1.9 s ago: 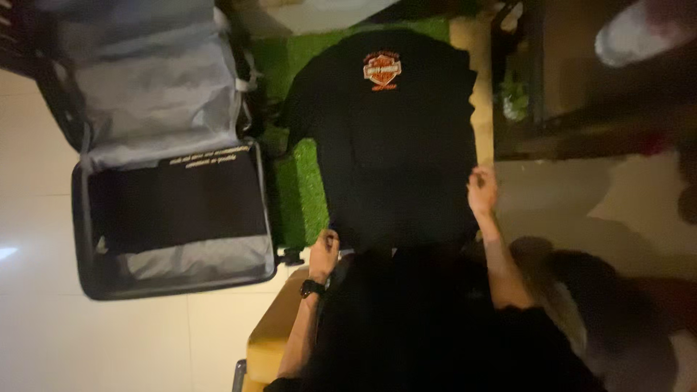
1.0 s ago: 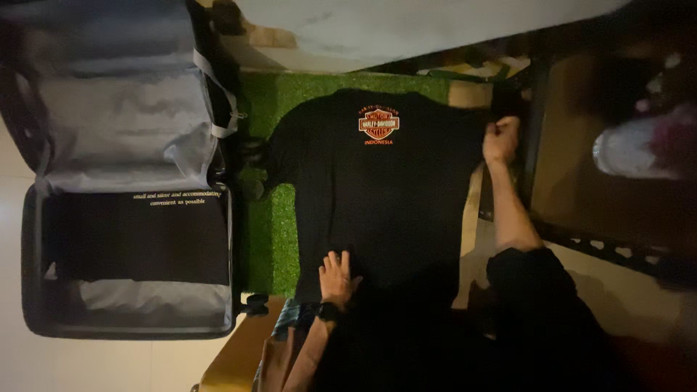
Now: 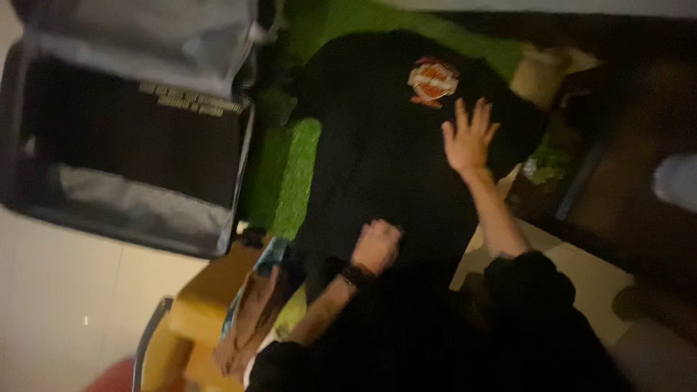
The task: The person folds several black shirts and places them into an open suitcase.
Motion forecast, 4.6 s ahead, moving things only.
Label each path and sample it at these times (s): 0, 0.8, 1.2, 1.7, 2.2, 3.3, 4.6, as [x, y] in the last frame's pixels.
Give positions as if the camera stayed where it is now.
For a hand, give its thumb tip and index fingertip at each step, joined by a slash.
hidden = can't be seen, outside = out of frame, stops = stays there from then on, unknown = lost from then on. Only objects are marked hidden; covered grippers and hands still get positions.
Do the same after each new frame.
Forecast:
black Harley-Davidson T-shirt: [397, 158] [376, 150] [380, 145] [377, 140] [374, 144] [387, 151] [405, 153]
left hand: [391, 245]/[397, 235] [313, 130]/[287, 124] [314, 105]/[313, 111] [316, 111]/[320, 116] [308, 92]/[287, 95] [359, 128]/[367, 114] [345, 142]/[343, 112]
right hand: [445, 123]/[462, 98] [297, 80]/[298, 71] [307, 59]/[306, 55] [303, 57]/[303, 51] [312, 49]/[317, 60] [377, 71]/[384, 58] [451, 124]/[476, 103]

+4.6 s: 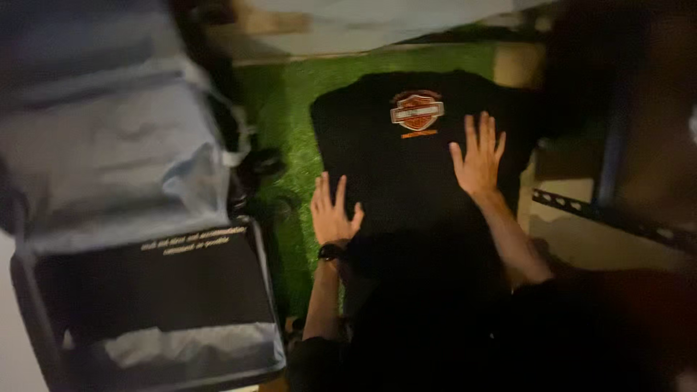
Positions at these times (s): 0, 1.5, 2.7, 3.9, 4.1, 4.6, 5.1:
black Harley-Davidson T-shirt: [419, 191] [416, 185] [433, 181] [439, 180] [427, 179] [425, 181] [423, 186]
left hand: [356, 203]/[341, 177] [490, 93]/[485, 56] [506, 91]/[497, 79] [469, 114]/[461, 103] [475, 113]/[469, 102] [455, 100]/[459, 80] [455, 183]/[459, 155]
right hand: [452, 141]/[470, 113] [527, 131]/[531, 125] [493, 149]/[500, 138] [528, 120]/[527, 106] [509, 99]/[518, 84] [515, 91]/[522, 78] [471, 180]/[477, 153]

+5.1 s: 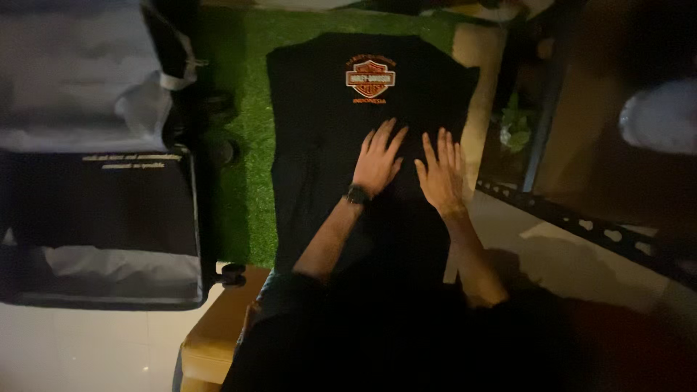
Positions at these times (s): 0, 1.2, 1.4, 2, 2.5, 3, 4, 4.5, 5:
black Harley-Davidson T-shirt: [367, 158] [371, 190] [368, 183] [367, 175] [353, 159] [352, 159] [369, 137] [379, 134] [389, 135]
left hand: [401, 161]/[405, 130] [294, 288]/[286, 279] [289, 288]/[282, 286] [290, 289]/[281, 277] [290, 278]/[290, 285] [285, 287]/[283, 290] [325, 201]/[321, 171] [279, 76]/[276, 47] [284, 55]/[284, 36]
right hand: [416, 160]/[426, 132] [431, 296]/[437, 290] [437, 300]/[441, 296] [456, 278]/[459, 274] [338, 196]/[334, 189] [281, 166]/[274, 163] [281, 50]/[286, 43] [322, 49]/[330, 44] [332, 64]/[340, 52]

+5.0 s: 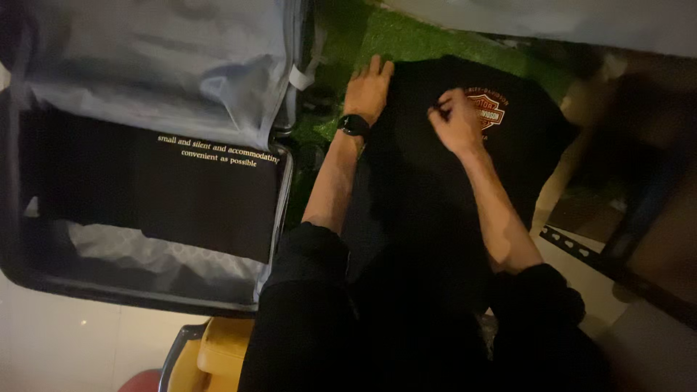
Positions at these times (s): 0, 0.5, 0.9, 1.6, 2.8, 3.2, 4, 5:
black Harley-Davidson T-shirt: [446, 183] [449, 194] [442, 189] [442, 189] [422, 187] [424, 181] [424, 183] [411, 190]
left hand: [379, 83]/[388, 65] [379, 86]/[381, 57] [383, 171]/[383, 139] [397, 151]/[398, 118] [481, 331]/[492, 327] [486, 319]/[486, 312] [456, 308]/[453, 298] [416, 309]/[406, 306]
right hand: [433, 112]/[444, 102] [447, 96]/[456, 84] [399, 150]/[409, 115] [486, 179]/[514, 156] [587, 138]/[592, 139] [579, 140]/[588, 141] [587, 129]/[584, 124] [494, 96]/[494, 89]

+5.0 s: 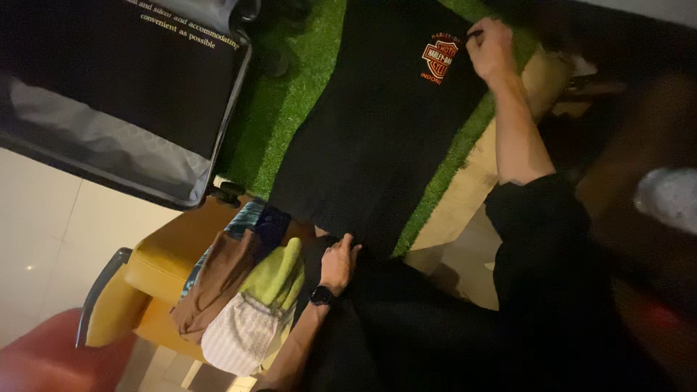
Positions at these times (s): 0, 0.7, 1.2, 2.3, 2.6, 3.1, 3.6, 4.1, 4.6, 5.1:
black Harley-Davidson T-shirt: [381, 128] [382, 119] [384, 115] [384, 115] [384, 115] [384, 115] [384, 115] [373, 97] [384, 113] [384, 105]
left hand: [359, 245]/[350, 241] [348, 237]/[340, 232] [412, 212]/[430, 183] [439, 161]/[445, 131] [441, 159]/[450, 113] [400, 237]/[408, 206] [311, 210]/[289, 193] [278, 180]/[263, 168] [276, 206]/[285, 191] [289, 219]/[308, 211]
right hand: [472, 37]/[474, 29] [460, 42]/[462, 13] [446, 91]/[472, 50] [446, 74]/[452, 47] [451, 75]/[467, 34] [393, 160]/[394, 127] [380, 166]/[376, 148] [345, 13]/outside [363, 11]/outside outside

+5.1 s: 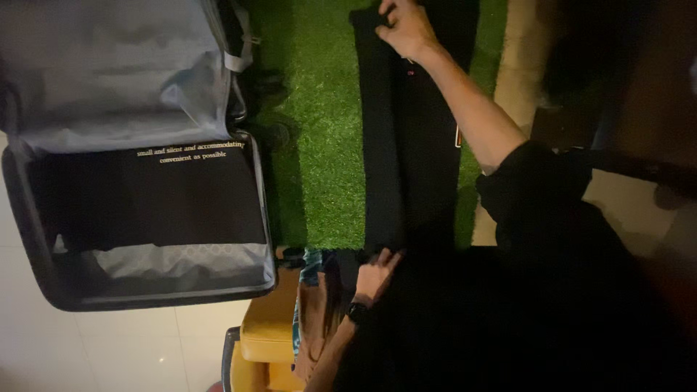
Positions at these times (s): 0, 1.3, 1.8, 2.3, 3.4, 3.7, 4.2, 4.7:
black Harley-Davidson T-shirt: [414, 122] [417, 125] [420, 128] [428, 123] stops
left hand: [387, 268]/[399, 251] [373, 3]/outside [395, 31]/[395, 21] [429, 38]/[446, 11] [435, 74]/[437, 28] [443, 54]/[434, 14] [405, 65]/[427, 59] [438, 70]/[430, 15]
right hand: [380, 29]/[384, 16] [389, 215]/[392, 192] [390, 219]/[391, 194] [392, 231]/[392, 207] [425, 200]/[435, 199] [429, 204]/[435, 205] [431, 202]/[434, 202] [409, 222]/[416, 200]

